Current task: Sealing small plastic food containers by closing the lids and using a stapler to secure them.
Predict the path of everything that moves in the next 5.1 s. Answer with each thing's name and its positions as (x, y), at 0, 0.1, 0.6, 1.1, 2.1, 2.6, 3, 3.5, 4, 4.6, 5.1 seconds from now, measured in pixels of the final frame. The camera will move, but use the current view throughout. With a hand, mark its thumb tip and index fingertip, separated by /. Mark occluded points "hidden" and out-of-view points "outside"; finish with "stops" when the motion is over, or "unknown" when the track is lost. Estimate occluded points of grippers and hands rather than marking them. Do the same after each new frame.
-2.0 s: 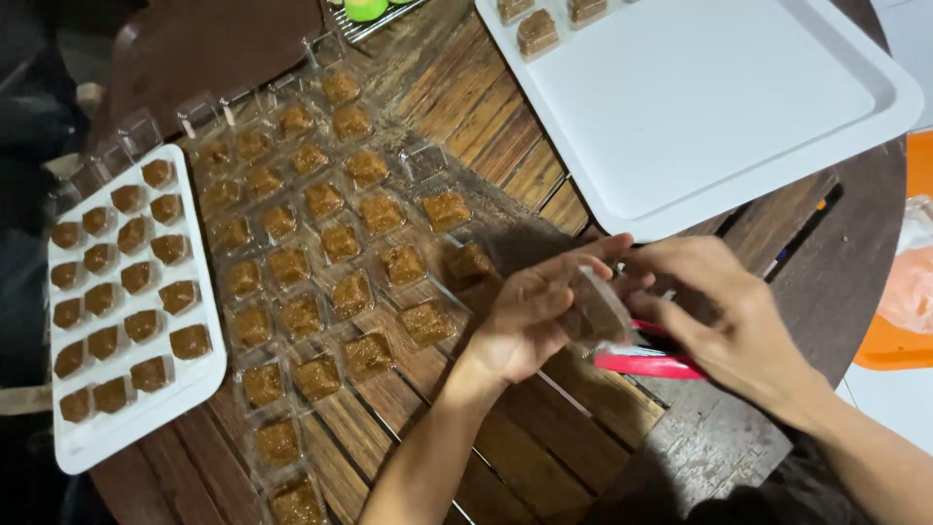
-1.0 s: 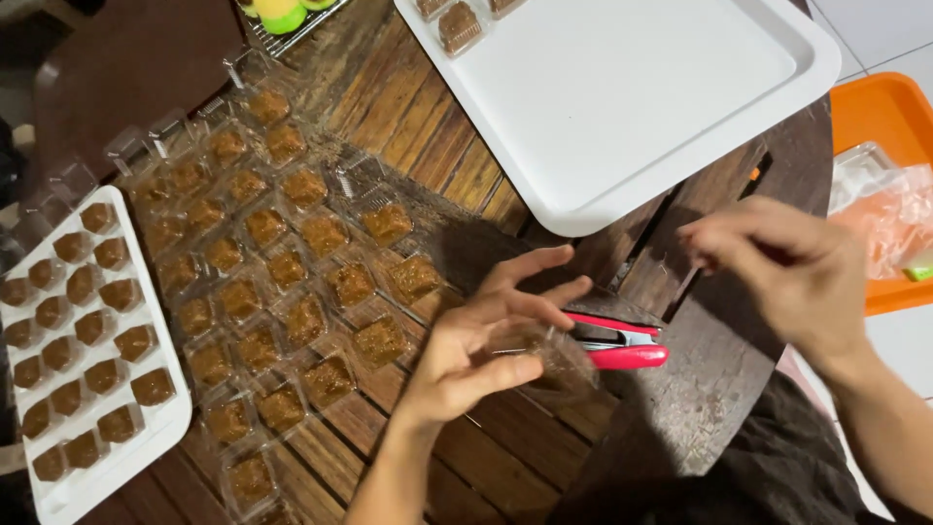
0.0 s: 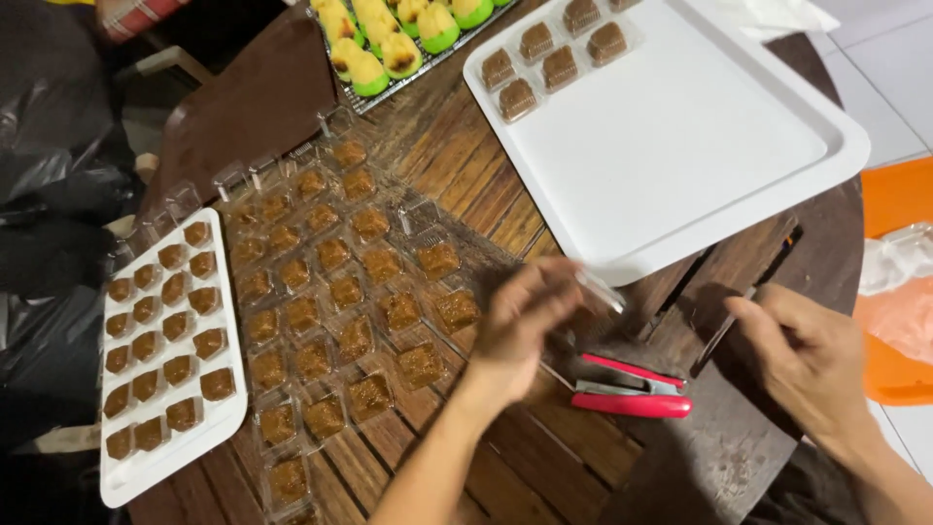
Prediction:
clear container with brown cake: (586, 303) (572, 266) (664, 139) (673, 66) hidden hidden hidden hidden hidden (650, 8) (650, 8)
left hand: (579, 292)/(583, 272) (571, 243)/(571, 224) (688, 126)/(649, 93) (685, 82)/(688, 39) (631, 40)/(666, 31) unknown
right hand: (738, 303)/(774, 350) (777, 295)/(795, 334) (781, 310)/(755, 309) (798, 325)/(795, 346) (785, 303)/(784, 310) (719, 313)/(703, 297) (693, 330)/(688, 297) (719, 294)/(720, 292) (870, 197)/(860, 203) (847, 212)/(832, 197) unknown

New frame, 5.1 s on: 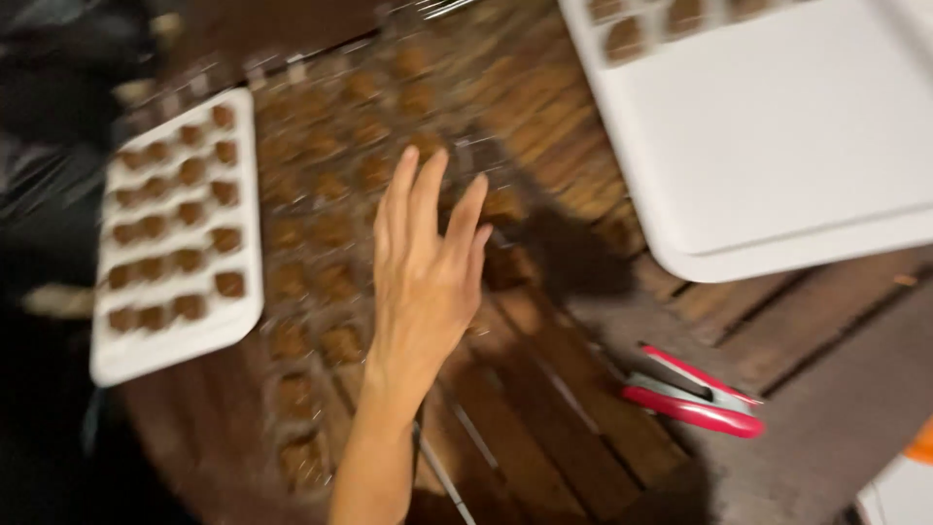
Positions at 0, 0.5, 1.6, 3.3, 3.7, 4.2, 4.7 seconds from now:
red stapler: (694, 395) (694, 395) (694, 395) (694, 395) (694, 395) (733, 351) (716, 372)
clear container with brown cake: (501, 206) (501, 206) (501, 206) (492, 182) (584, 265) (621, 294) (638, 325)
left hand: (477, 222)/(483, 184) (464, 229)/(453, 193) (473, 134)/(480, 120) (508, 200)/(498, 158) (587, 243)/(596, 223) (632, 292)/(629, 249) (657, 329)/(663, 282)

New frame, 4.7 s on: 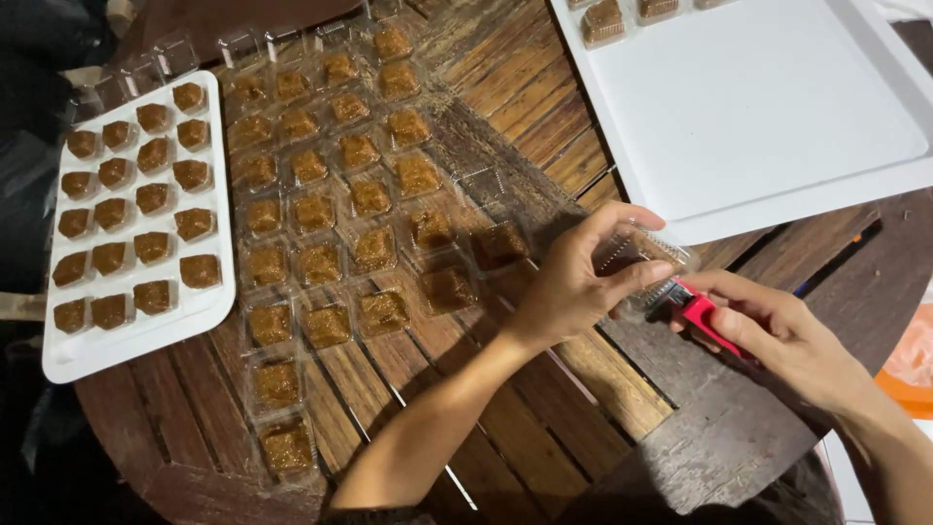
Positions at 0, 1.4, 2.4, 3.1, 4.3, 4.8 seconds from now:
clear container with brown cake: (643, 268) (633, 190) (639, 66) stops
clear container with brown cake: (499, 245) (499, 245) (499, 245) (499, 245) (512, 227) (515, 226)
left hand: (663, 269)/(662, 230) (654, 178)/(626, 155) (631, 87)/(624, 56) (488, 185)/(499, 169) (543, 191)/(523, 184) (525, 235)/(521, 184)
right hand: (711, 313)/(664, 297) (680, 335)/(673, 278) stops

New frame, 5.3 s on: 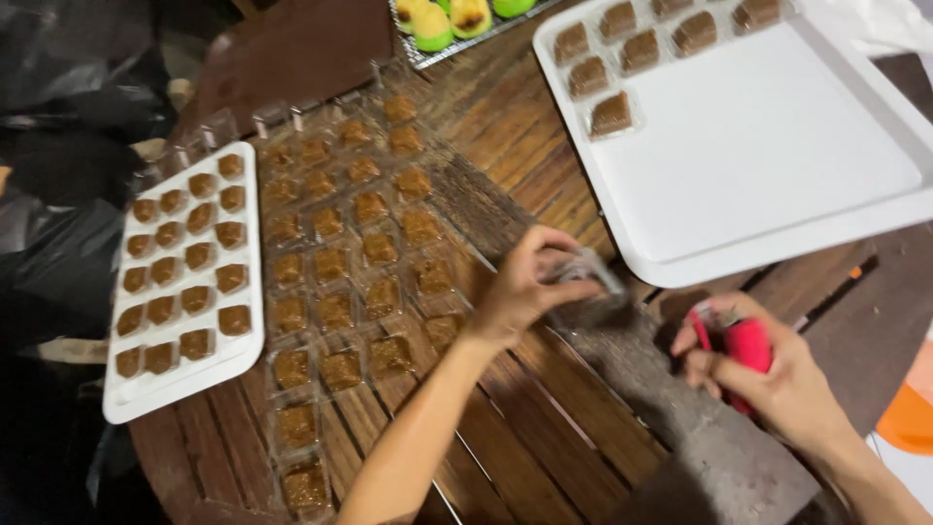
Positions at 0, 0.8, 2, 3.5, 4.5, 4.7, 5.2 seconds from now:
red stapler: (736, 347) (784, 341) (721, 345) (792, 177) (741, 77) (768, 136) (682, 321)
clear container with brown cake: (586, 284) (673, 326) (638, 303) (719, 177) (665, 92) stops
left hand: (596, 290)/(581, 251) (689, 359)/(691, 280) (658, 327)/(655, 255) (654, 299)/(654, 259) (627, 291)/(640, 269) (476, 238)/(486, 216) (392, 302)/(396, 278)
right hand: (690, 358)/(692, 333) (721, 329)/(759, 311) (726, 342)/(686, 317) (749, 180)/(759, 171) (697, 91)/(742, 91) (715, 146)/(744, 133) (660, 354)/(657, 301)

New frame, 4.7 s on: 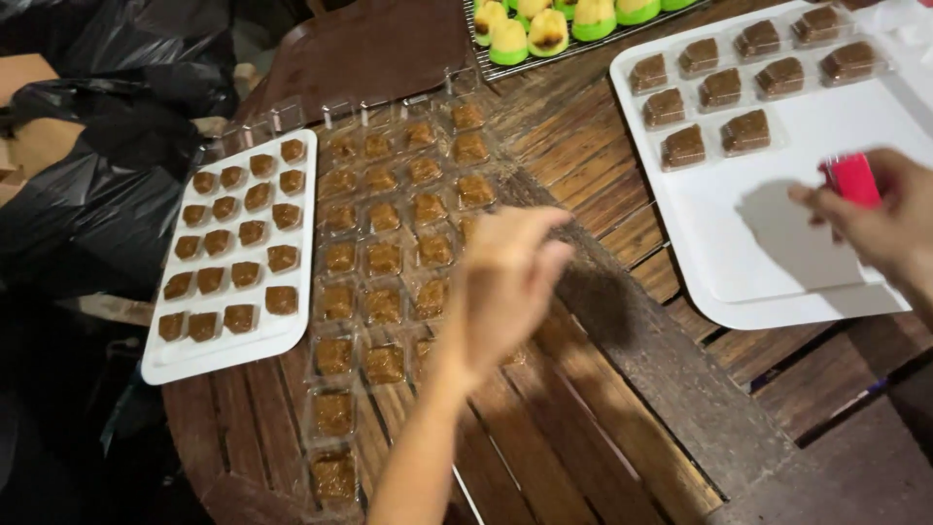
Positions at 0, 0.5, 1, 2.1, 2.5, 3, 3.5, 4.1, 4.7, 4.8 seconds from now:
red stapler: (851, 181) (740, 356) (706, 367) (696, 340) (700, 357) (704, 372) (762, 313) (694, 240) (701, 232) (700, 231)
clear container with brown cake: (466, 115) (466, 115) (466, 115) (466, 115) (465, 105) (464, 99) (546, 162) (611, 224) (621, 223) (622, 223)
left hand: (560, 242)/(571, 222) (455, 296)/(460, 272) (455, 92)/(439, 82) (450, 31)/(462, 78) (453, 73)/(429, 58) (427, 74)/(439, 72) (520, 105)/(532, 109) (575, 223)/(616, 179) (649, 234)/(611, 183) (652, 244)/(608, 177)
right hand: (793, 185)/(824, 175) (713, 386)/(713, 332) (699, 386)/(700, 328) (502, 203)/(530, 170) (660, 347)/(676, 300) (671, 382)/(677, 336) (710, 299)/(707, 298) (658, 197)/(647, 219) (653, 212)/(654, 216) (657, 216)/(660, 218)

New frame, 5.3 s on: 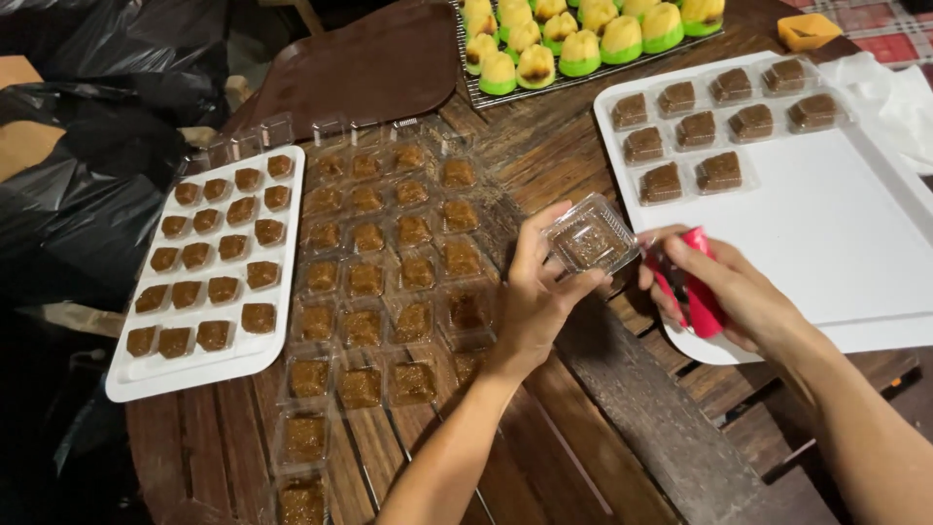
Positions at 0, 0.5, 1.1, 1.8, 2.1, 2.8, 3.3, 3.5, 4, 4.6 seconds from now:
red stapler: (688, 283) (651, 302) (599, 373) (615, 371) stops
clear container with brown cake: (592, 239) (591, 239) (581, 259) (601, 283) (613, 266) stops
left hand: (604, 269)/(568, 206) (604, 274)/(572, 209) (567, 250)/(569, 228) (591, 280)/(581, 243) (589, 270)/(556, 246) (612, 278)/(615, 280) (612, 279)/(617, 280) (612, 279)/(617, 280) (612, 283)/(614, 279) (608, 281)/(608, 286)
right hand: (670, 242)/(635, 246) (629, 302)/(614, 284) (575, 381)/(581, 352) (622, 287)/(600, 262) (640, 259)/(640, 258) (628, 284)/(618, 276) (630, 281)/(620, 277) (632, 280)/(621, 278) (630, 283)/(618, 271) (615, 299)/(612, 273)

